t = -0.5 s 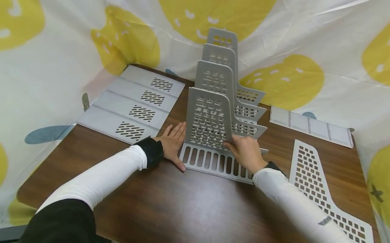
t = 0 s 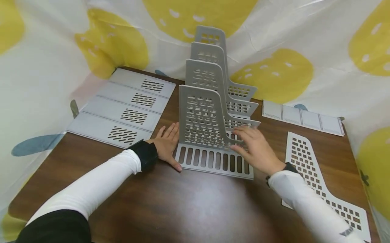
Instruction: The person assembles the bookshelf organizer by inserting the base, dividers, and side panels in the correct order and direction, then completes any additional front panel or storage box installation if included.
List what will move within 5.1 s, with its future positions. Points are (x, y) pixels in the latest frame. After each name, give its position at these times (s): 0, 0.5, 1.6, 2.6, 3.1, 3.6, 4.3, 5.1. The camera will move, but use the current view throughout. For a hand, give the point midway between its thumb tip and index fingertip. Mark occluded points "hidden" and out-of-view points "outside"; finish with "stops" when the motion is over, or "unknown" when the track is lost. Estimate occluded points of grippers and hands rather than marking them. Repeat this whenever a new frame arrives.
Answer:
gray L-shaped perforated divider: (309, 177) hidden (301, 158) (297, 162) (270, 152) (270, 156) (268, 159) (265, 160)
left hand: (181, 146) (180, 145) (183, 137) (184, 140) (183, 137) (184, 139) (183, 141) (183, 143)

